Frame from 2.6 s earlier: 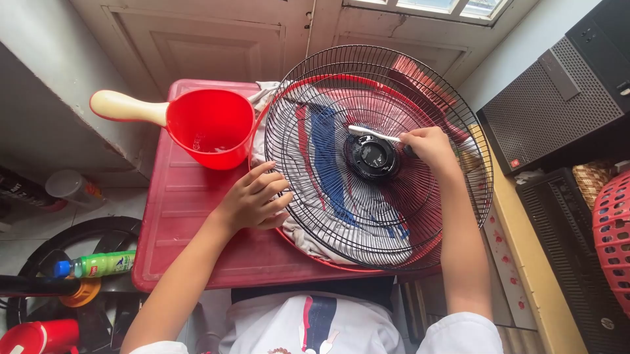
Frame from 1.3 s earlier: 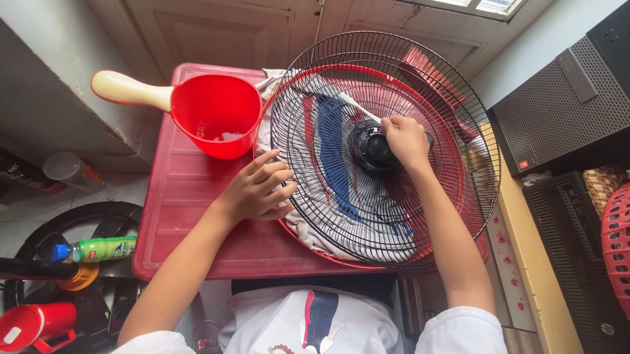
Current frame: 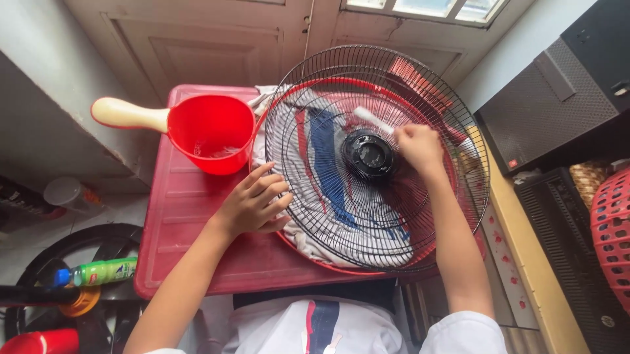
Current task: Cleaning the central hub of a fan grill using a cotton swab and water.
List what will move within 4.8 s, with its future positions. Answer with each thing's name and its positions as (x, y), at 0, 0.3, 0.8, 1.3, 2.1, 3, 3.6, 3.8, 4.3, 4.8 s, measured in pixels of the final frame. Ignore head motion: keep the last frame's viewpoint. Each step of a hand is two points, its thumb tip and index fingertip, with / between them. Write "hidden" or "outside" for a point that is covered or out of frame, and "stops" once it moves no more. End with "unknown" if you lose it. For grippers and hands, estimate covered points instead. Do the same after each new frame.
white toothbrush: (377, 122) (387, 117) (369, 128) (382, 135) (368, 141) (373, 125) (400, 122) (394, 132) (345, 146) (409, 186)
right hand: (394, 133)/(393, 141) (404, 131)/(401, 136) (390, 141)/(386, 146) (403, 145)/(400, 153) (388, 149)/(388, 159) (388, 138)/(387, 144) (414, 134)/(413, 139) (409, 144)/(409, 154) (366, 155)/(367, 164) (438, 180)/(437, 190)

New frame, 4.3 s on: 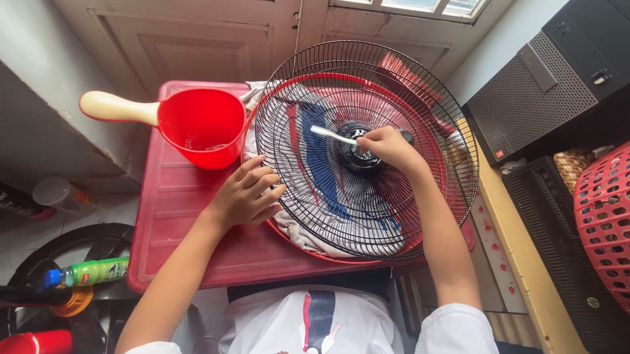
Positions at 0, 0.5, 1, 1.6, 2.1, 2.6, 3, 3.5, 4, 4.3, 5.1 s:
white toothbrush: (337, 137) (400, 176) (428, 144) (359, 132) (372, 125) (367, 131) (368, 142) (385, 154) (382, 143) stops
right hand: (357, 145)/(359, 154) (428, 169)/(428, 179) (450, 147)/(450, 155) (381, 135)/(381, 145) (390, 132)/(391, 142) (386, 142)/(389, 154) (394, 150)/(386, 155) (407, 158)/(402, 162) (401, 149)/(402, 157) stops

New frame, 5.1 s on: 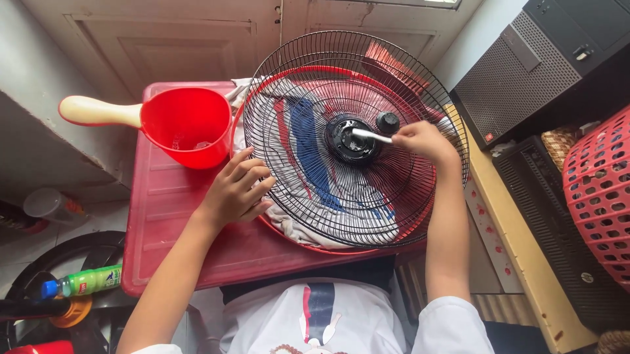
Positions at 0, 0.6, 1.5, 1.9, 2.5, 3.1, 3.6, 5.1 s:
white toothbrush: (374, 137) (376, 135) (364, 146) (373, 131) (366, 140) (362, 146) (364, 147) (368, 134)
left hand: (273, 204)/(272, 181) (275, 196)/(272, 180) (267, 189)/(270, 181) stops
right hand: (391, 142)/(393, 146) (394, 140)/(397, 147) (385, 151)/(388, 161) (390, 134)/(395, 142) (382, 145)/(388, 150) (383, 155)/(384, 164) (386, 153)/(391, 165) (382, 138)/(389, 150)

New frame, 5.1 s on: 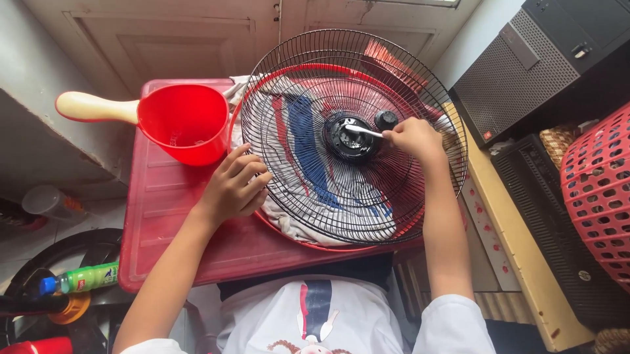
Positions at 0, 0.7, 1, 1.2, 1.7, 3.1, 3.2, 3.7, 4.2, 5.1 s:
white toothbrush: (366, 132) (391, 107) (396, 114) (404, 116) (400, 115) (403, 61) (398, 64) (353, 96) (326, 124) (312, 143)
small black fan knob: (386, 120) (386, 120) (386, 120) (386, 120) (386, 120) (370, 114) (359, 115) (337, 128) (328, 137) (321, 147)
left hand: (268, 187)/(268, 177) (272, 196)/(279, 184) (284, 203)/(282, 203) (261, 179)/(260, 182) (265, 187)/(276, 168) (336, 169)/(325, 127) (350, 163)/(330, 109) (347, 151)/(325, 92) (334, 159)/(313, 91) (331, 164)/(322, 100)
right hand: (380, 136)/(388, 148) (409, 110)/(415, 119) (415, 113)/(421, 121) (426, 113)/(431, 125) (399, 146)/(412, 134) (384, 122)/(358, 96) (368, 126)/(349, 99) (346, 141)/(344, 115) (340, 141)/(343, 116) (332, 154)/(335, 129)

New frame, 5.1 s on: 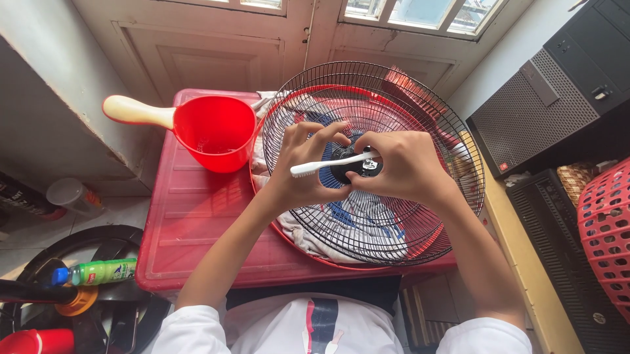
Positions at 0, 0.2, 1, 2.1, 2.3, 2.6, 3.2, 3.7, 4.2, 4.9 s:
white toothbrush: (335, 163) (334, 163) (360, 163) (406, 147) (405, 148) (415, 154) (411, 161) (426, 165) (378, 110) hidden
small black fan knob: (342, 167) (340, 168) (328, 158) (338, 181) (362, 156) (348, 144) (316, 103) stops
left hand: (351, 184)/(348, 124) (350, 183)/(346, 125) (336, 176)/(317, 117) (337, 198)/(351, 159) (362, 175)/(371, 140) (350, 161)/(358, 124) (300, 224)/(313, 189) (169, 266)/(102, 227) (156, 267)/(102, 237) (135, 254)/(134, 283)
right hand: (353, 175)/(358, 152) (352, 175)/(357, 151) (380, 164)/(380, 170) (422, 160)/(421, 168) (424, 160)/(421, 169) (434, 168)/(432, 174) (433, 174)/(435, 186) (449, 179)/(451, 186) (391, 118)/(394, 123) (235, 125)/(242, 128)

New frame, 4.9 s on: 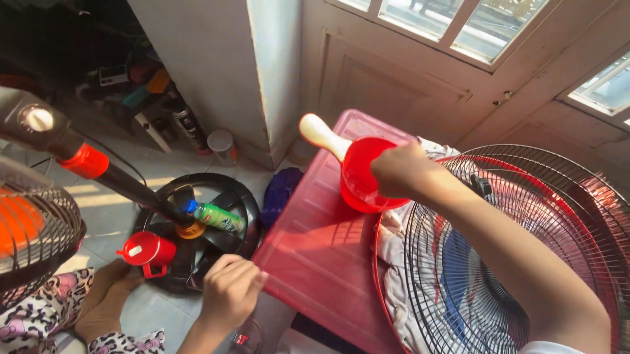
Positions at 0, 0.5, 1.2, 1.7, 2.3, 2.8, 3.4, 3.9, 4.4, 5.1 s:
white toothbrush: hidden hidden (366, 177) (373, 174) (381, 169) (404, 184) (496, 202) (529, 237) (513, 252) (499, 258)
left hand: (264, 273)/(249, 291) (349, 216)/(324, 179) (376, 210)/(353, 185) (373, 207)/(353, 183) (378, 217)/(353, 190) (378, 218)/(354, 188) (377, 224)/(354, 192) (407, 290)/(421, 271) (400, 280)/(416, 263) (406, 266)/(413, 261)
right hand: (390, 179)/(394, 183) (387, 165)/(384, 165) (384, 169)/(389, 168) (388, 158)/(389, 158) (399, 169)/(421, 173) (434, 191)/(453, 208) (531, 226)/(535, 236) (547, 255)/(542, 260) (538, 270)/(531, 280) (528, 276)/(519, 280)

